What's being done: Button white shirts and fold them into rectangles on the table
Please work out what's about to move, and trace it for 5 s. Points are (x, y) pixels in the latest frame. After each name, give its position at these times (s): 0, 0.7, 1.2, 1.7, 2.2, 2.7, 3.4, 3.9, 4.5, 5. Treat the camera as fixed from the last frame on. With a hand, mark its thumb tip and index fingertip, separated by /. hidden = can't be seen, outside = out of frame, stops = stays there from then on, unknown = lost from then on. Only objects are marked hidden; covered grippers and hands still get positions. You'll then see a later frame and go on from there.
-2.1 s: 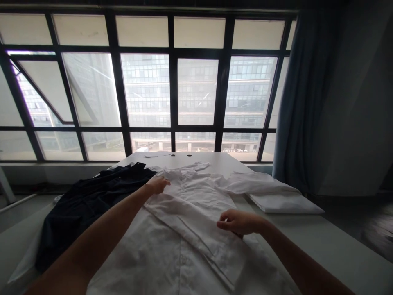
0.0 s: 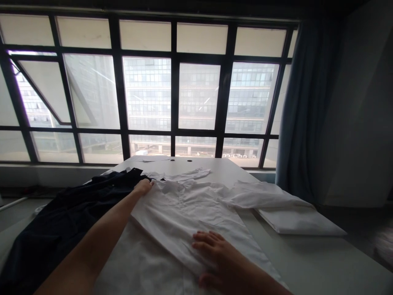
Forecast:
white long-sleeved button-up shirt: (183, 229) (182, 227) (184, 243) (183, 248) (183, 247) (183, 239) (184, 248) (184, 246) (176, 248) (172, 268)
left hand: (154, 182)/(150, 187) (151, 175)/(147, 180) (159, 230)/(164, 214) (154, 227)/(154, 232) (167, 214)/(168, 209) (160, 194)/(159, 185) (149, 205)/(151, 197) (148, 206)/(148, 198) (145, 203)/(147, 200) (142, 240)/(148, 241)
right hand: (198, 288)/(189, 248) (193, 282)/(184, 246) (208, 249)/(204, 232) (225, 238)/(225, 240) (202, 247)/(199, 227) (194, 273)/(187, 241) (194, 280)/(187, 246) (252, 188)/(255, 193) (226, 176)/(235, 161) (195, 247)/(194, 233)

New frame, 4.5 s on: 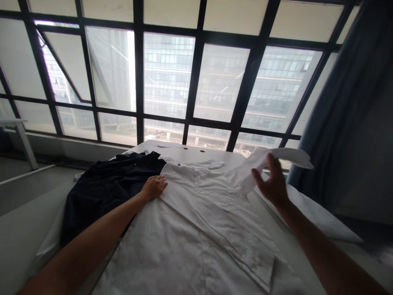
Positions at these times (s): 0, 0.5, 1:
white long-sleeved button-up shirt: (198, 225) (197, 240) (196, 237)
left hand: (167, 184)/(168, 182) (176, 214)/(175, 215) (162, 221)/(163, 211)
right hand: (253, 171)/(264, 157) (217, 228)/(215, 216) (226, 215)/(222, 217)

